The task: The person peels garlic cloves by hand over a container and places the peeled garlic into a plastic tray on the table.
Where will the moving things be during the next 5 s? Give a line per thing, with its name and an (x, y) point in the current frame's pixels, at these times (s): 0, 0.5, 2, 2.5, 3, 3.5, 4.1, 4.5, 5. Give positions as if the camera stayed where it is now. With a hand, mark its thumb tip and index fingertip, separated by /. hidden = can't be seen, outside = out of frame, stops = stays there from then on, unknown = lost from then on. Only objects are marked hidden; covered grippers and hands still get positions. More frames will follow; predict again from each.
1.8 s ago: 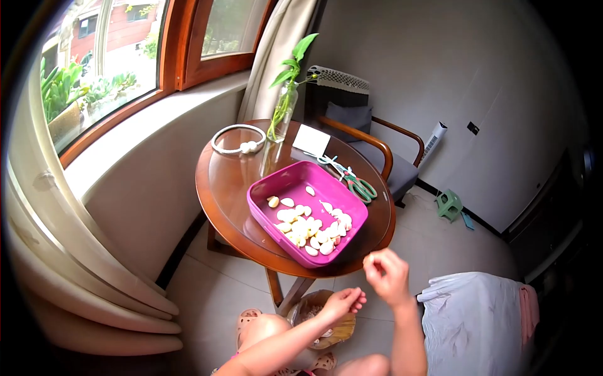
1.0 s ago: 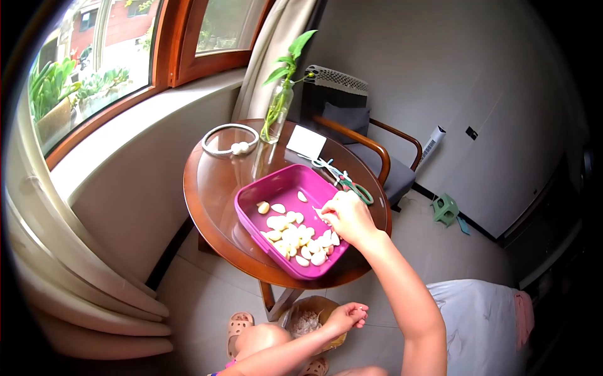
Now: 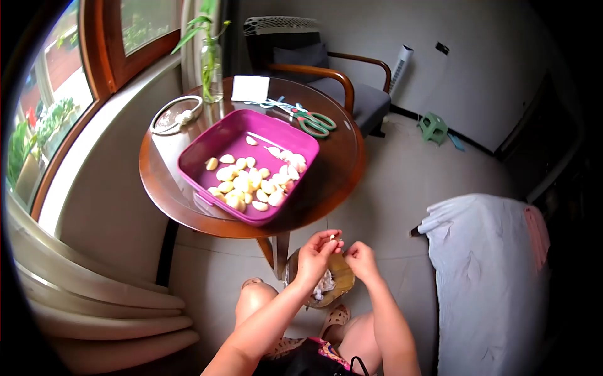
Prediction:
small garlic clove: (333, 237) (350, 251) (348, 257) (356, 259) (355, 258) (354, 258) (341, 247) (344, 248) (351, 255)
left hand: (335, 242)/(336, 232) (349, 251)/(351, 246) (346, 252)/(352, 252) (352, 256)/(356, 258) (352, 258)/(355, 258) (354, 262)/(351, 252) (339, 246)/(344, 242) (346, 248)/(346, 241) (351, 258)/(352, 247)
right hand: (346, 254)/(349, 253) (365, 252)/(366, 250) (360, 256)/(360, 259) (362, 255)/(360, 257) (360, 252)/(356, 254) (360, 252)/(355, 257) (357, 248)/(354, 252) (351, 265)/(349, 264) (362, 254)/(358, 253)

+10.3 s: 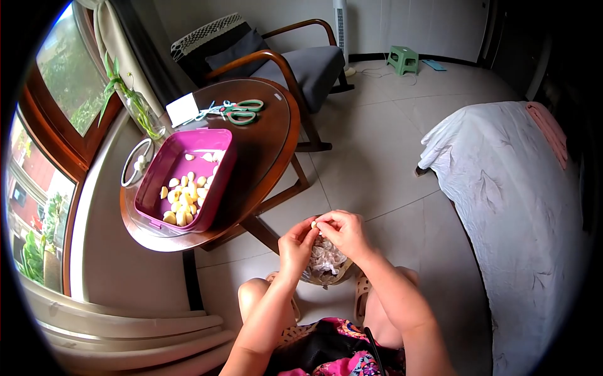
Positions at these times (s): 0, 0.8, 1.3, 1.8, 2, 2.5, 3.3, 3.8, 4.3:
left hand: (316, 229)/(313, 218) (315, 228)/(318, 218) (315, 228)/(311, 218) (308, 225)/(304, 219) (307, 226)/(304, 219) (307, 226)/(306, 221) (310, 225)/(305, 222) (311, 227)/(306, 226) (304, 225)/(306, 219)

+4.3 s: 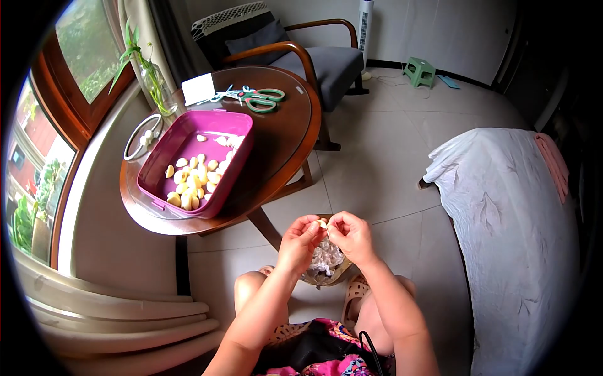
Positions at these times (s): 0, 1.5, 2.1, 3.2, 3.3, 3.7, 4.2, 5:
left hand: (314, 223)/(317, 218) (324, 229)/(321, 222) (326, 231)/(324, 226) (321, 228)/(314, 211) (322, 229)/(314, 211) (323, 228)/(315, 213) (323, 227)/(322, 218) (316, 223)/(318, 213)
right hand: (330, 226)/(332, 226) (330, 224)/(330, 221) (333, 225)/(332, 223) (334, 227)/(333, 223) (336, 227)/(332, 221) (329, 217)/(325, 215) (329, 222)/(328, 222) (336, 223)/(336, 223)

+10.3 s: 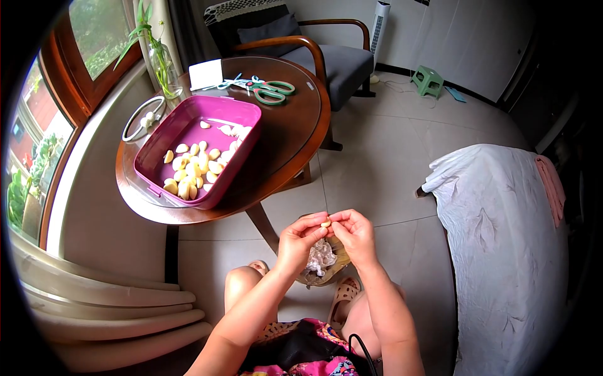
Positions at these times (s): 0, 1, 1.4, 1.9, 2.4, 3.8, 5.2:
left hand: (324, 230)/(324, 218) (321, 225)/(322, 216) (324, 228)/(325, 220) (325, 229)/(326, 221) (326, 229)/(327, 222) (313, 221)/(320, 217) (228, 118)/(227, 114)
right hand: (333, 223)/(332, 219) (330, 222)/(328, 220) (332, 224)/(330, 223) (331, 223)/(330, 225) (332, 223)/(331, 225) (334, 218)/(331, 222) (317, 238)/(325, 237)

